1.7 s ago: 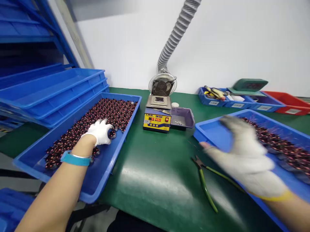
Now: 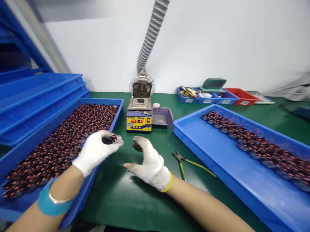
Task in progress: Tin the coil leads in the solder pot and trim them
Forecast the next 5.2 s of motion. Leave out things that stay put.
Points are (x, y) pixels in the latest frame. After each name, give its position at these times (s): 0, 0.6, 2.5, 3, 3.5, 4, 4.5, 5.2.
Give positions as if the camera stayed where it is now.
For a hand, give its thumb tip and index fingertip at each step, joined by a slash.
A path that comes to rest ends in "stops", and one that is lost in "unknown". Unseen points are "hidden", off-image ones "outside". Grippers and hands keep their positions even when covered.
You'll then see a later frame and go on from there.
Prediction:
copper-wound coil: (111, 139) (136, 152) (139, 92) (139, 89) (141, 106) (144, 137) (142, 172) (142, 183)
left hand: (122, 140)/(117, 136) (133, 148)/(138, 134) (132, 156)/(131, 150) (132, 156)/(131, 149) (133, 156)/(131, 149) (143, 157)/(140, 140) (154, 179)/(153, 170) (147, 194)/(145, 191)
right hand: (126, 163)/(133, 138) (130, 162)/(130, 146) (136, 91)/(138, 86) (136, 88)/(141, 84) unknown

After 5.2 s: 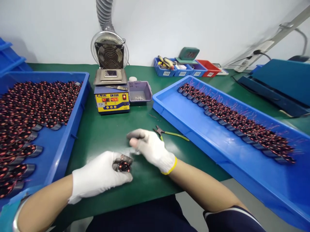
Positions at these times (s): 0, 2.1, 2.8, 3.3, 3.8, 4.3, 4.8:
green-handled cutting pliers: (164, 135) (149, 149) (149, 152) (150, 157) (150, 156) (151, 162) (152, 164)
copper-wound coil: (124, 167) (121, 165) (123, 166) (123, 170) (123, 172) (121, 182) (121, 183)
left hand: (130, 176)/(129, 173) (133, 172)/(131, 154) (132, 173)/(135, 152) (132, 178)/(137, 158) (131, 180)/(136, 158) (127, 197)/(136, 175) (127, 197)/(135, 178)
right hand: (129, 142)/(129, 141) (159, 155)/(158, 148) (162, 167)/(146, 161) (166, 172)/(154, 166) (159, 168)/(151, 165) (165, 175)/(153, 169) (166, 177)/(154, 170)

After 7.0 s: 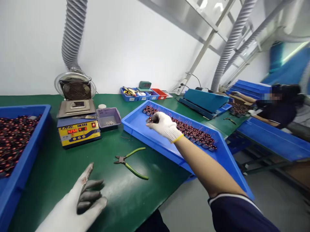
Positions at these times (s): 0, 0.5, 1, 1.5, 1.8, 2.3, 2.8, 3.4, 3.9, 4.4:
copper-wound coil: outside outside outside outside outside outside (90, 171) (89, 176) (98, 133) hidden
left hand: (103, 190)/(88, 165) (88, 176)/(76, 152) outside outside outside (36, 167)/(27, 175) (93, 171)/(89, 158) (57, 158)/(75, 150) (55, 156)/(75, 151) (93, 184)/(91, 169)
right hand: (147, 126)/(151, 122) (159, 123)/(164, 123) (136, 121)/(139, 114) (97, 178)/(94, 170) (96, 193)/(91, 188) (91, 191)/(88, 167) (88, 183)/(91, 165) (88, 189)/(94, 168) (93, 134)/(95, 125) unknown

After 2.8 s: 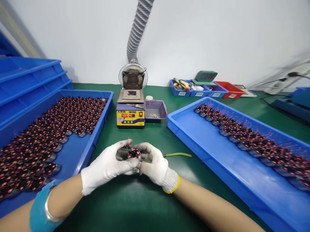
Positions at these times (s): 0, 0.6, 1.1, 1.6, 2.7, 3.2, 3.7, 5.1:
copper-wound coil: (134, 155) (132, 159) (143, 122) hidden (130, 78) (128, 80) (137, 75) hidden
left hand: (138, 157)/(134, 143) (115, 134)/(126, 132) (114, 132)/(125, 132) (134, 167)/(133, 152) (133, 166)/(132, 154) (134, 166)/(132, 153) (133, 166)/(133, 153) (49, 171)/(46, 151)
right hand: (132, 165)/(135, 150) (131, 171)/(137, 154) (143, 123)/(145, 115) unknown

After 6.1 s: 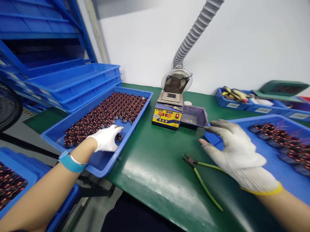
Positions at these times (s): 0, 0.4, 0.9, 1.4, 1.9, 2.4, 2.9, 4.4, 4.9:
copper-wound coil: (118, 137) (118, 130) (172, 147) (176, 149) (167, 152) (171, 150) (168, 150) (176, 85) (193, 88)
left hand: (120, 145)/(124, 128) (123, 131)/(125, 122) (165, 145)/(179, 134) (169, 152)/(168, 133) (171, 141)/(175, 136) (163, 119)/(167, 130) (158, 112)/(157, 120) (167, 144)/(164, 142) (166, 145)/(163, 142)
right hand: (202, 137)/(203, 128) (170, 156)/(170, 142) (173, 154)/(177, 133) (170, 155)/(177, 140) (164, 158)/(165, 144) (165, 156)/(169, 142) (164, 156)/(166, 141) (174, 80)/(178, 81) (192, 77)/(189, 84)

